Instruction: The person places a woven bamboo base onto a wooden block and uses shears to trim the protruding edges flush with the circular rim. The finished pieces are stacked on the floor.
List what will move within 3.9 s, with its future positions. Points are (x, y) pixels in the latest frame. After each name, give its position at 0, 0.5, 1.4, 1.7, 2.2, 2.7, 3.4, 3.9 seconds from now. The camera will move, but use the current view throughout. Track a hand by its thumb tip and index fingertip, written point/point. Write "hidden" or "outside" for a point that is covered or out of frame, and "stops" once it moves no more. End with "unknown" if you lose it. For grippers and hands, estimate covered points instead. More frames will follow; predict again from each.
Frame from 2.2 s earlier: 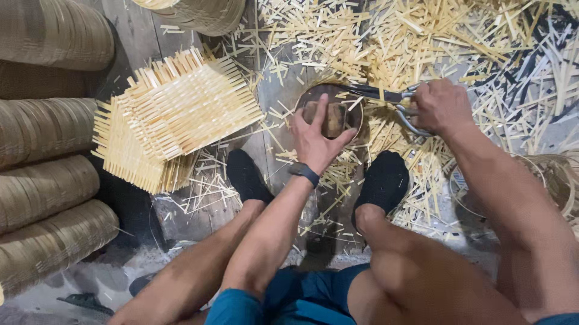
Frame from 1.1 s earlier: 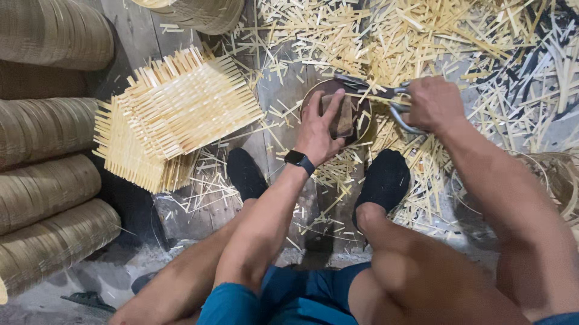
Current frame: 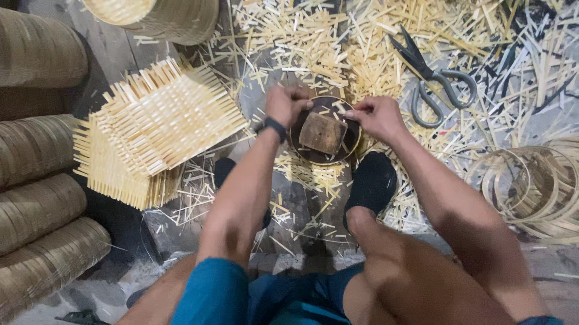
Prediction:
round wooden mold block: (324, 131) (323, 128) (330, 130) (340, 143) (396, 107) (408, 107) stops
round woven bamboo tray: (325, 130) (326, 126) (325, 124) (328, 123) (292, 113) (299, 116) outside outside
left hand: (308, 98)/(302, 94) (297, 130)/(294, 133) (306, 150)/(302, 141) (324, 134)/(310, 113) (258, 129)/(268, 126) (283, 150)/(285, 143) (140, 11)/(147, 8) (145, 13)/(150, 9)
right hand: (348, 115)/(355, 112) (356, 132)/(359, 134) (360, 139)/(362, 129) (340, 143)/(357, 123) (393, 116)/(431, 83) (400, 116)/(439, 82) stops

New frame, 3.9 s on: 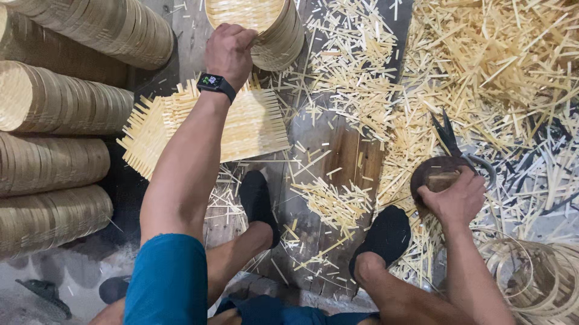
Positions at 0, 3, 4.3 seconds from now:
round wooden mold block: (441, 181) (333, 164) hidden
round woven bamboo tray: (246, 11) (246, 28) (246, 28)
woven bamboo base mat: (238, 122) (238, 122) (345, 176)
left hand: (248, 39)/(254, 36) (245, 71)/(240, 51) (316, 178)/(312, 173)
right hand: (422, 189)/(465, 168) outside/(357, 4) (376, 183)/(380, 181)

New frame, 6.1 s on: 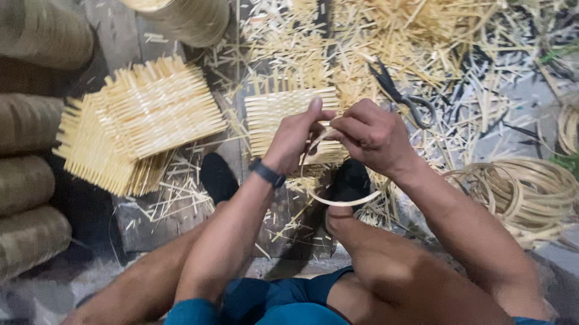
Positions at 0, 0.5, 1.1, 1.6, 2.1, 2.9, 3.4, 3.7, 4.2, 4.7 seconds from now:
bamboo rim ring: (346, 170) (329, 150) (314, 146) (302, 118) (298, 126) (301, 129) (300, 135) (303, 128) stops
left hand: (316, 102)/(333, 121) (307, 109)/(319, 125) (286, 104)/(275, 122) (257, 106)/(257, 106) (265, 129)/(261, 123) (270, 130)/(264, 124) (269, 135)/(265, 131) (292, 102)/(288, 96) (296, 97)/(294, 95) (296, 94)/(296, 93)
right hand: (336, 131)/(335, 124) (334, 113)/(339, 101) (348, 109)/(358, 133) (348, 112)/(350, 115) (327, 117)/(332, 112) (330, 119)/(335, 114) (328, 127)/(332, 123) (302, 154)/(304, 170) (306, 162)/(306, 172) (311, 151)/(316, 161)

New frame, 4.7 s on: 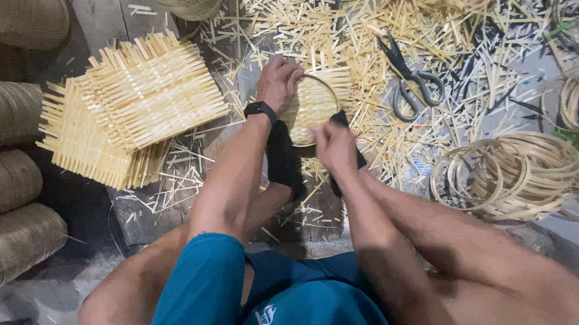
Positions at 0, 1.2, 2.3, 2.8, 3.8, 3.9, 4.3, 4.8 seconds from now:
large metal shears: (407, 77) (407, 77) (407, 77) (407, 77) (411, 95) (397, 104) (367, 92) (372, 89)
round wooden mold block: hidden hidden (302, 96) (303, 83) (320, 93) stops
woven bamboo base mat: (309, 104) (302, 105) (308, 96) (307, 81) (322, 86) (322, 88) (327, 91) (328, 89)
bamboo rim ring: (306, 109) (302, 107) (304, 95) (305, 85) (318, 91) (318, 92) stops
left hand: (300, 70)/(299, 70) (275, 94)/(275, 98) (279, 120)/(277, 112) (241, 110)/(235, 107) (336, 111)/(302, 78) (334, 113)/(304, 77) (331, 119)/(313, 77) (335, 119)/(309, 77)
right hand: (315, 132)/(319, 142) (279, 71)/(300, 73) (371, 102)/(383, 80) (297, 112)/(292, 80) (404, 122)/(416, 118) (391, 117)/(412, 114) (378, 104)/(398, 102) (381, 96)/(398, 87)

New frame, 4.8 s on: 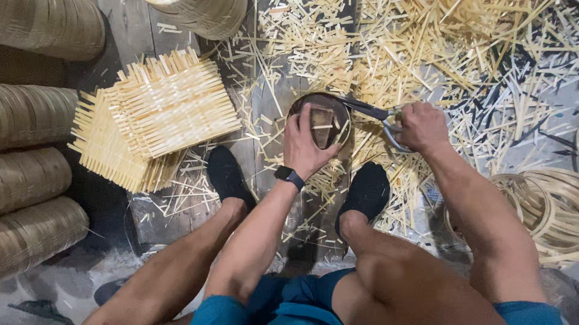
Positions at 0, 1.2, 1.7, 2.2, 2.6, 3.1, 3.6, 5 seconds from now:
large metal shears: (380, 115) (375, 117) (373, 114) (367, 111) (366, 108) (372, 114) (417, 96) (416, 97)
round wooden mold block: (321, 123) (318, 125) (324, 127) (324, 125) (326, 126) (327, 131) (325, 127) (340, 142)
woven bamboo base mat: (320, 123) (317, 125) (323, 126) (322, 124) (324, 125) (325, 129) (325, 126) (340, 142)
bamboo rim ring: (320, 123) (317, 125) (323, 126) (322, 124) (324, 125) (325, 129) (325, 126) (340, 142)
left hand: (331, 147)/(308, 106) (332, 149)/(300, 108) (323, 156)/(319, 107) (332, 144)/(309, 105) (323, 149)/(321, 106) (314, 147)/(336, 117) (313, 103)/(305, 88) (312, 135)/(307, 135)
right hand: (386, 124)/(405, 116) (387, 124)/(404, 120) (383, 125)/(405, 116) (382, 127)/(399, 110) (380, 119)/(399, 109) (379, 130)/(404, 114) (413, 123)/(442, 106) (368, 146)/(367, 147)

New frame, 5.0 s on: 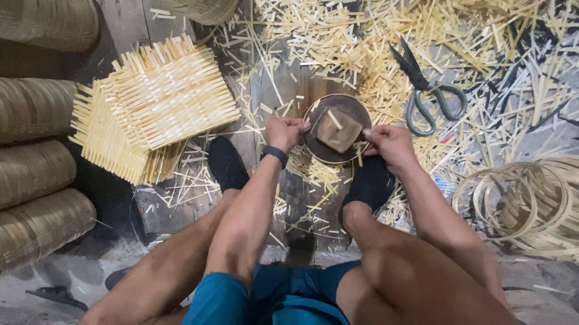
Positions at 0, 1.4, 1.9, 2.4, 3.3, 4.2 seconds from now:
round wooden mold block: (337, 129) (390, 122) (426, 116) (424, 115) (425, 112) (319, 117)
woven bamboo base mat: (337, 129) (317, 119) (299, 113) outside outside outside
bamboo rim ring: (337, 129) (317, 119) (299, 113) outside outside outside
left hand: (308, 123)/(303, 123) (286, 94)/(293, 117) (332, 137)/(321, 117) (186, 14)/(198, 1) outside (295, 110)/(292, 103)
right hand: (366, 132)/(365, 134) (391, 127)/(397, 103) (410, 123)/(450, 102) (411, 124)/(451, 103) (412, 124)/(454, 101) (348, 114)/(347, 106)

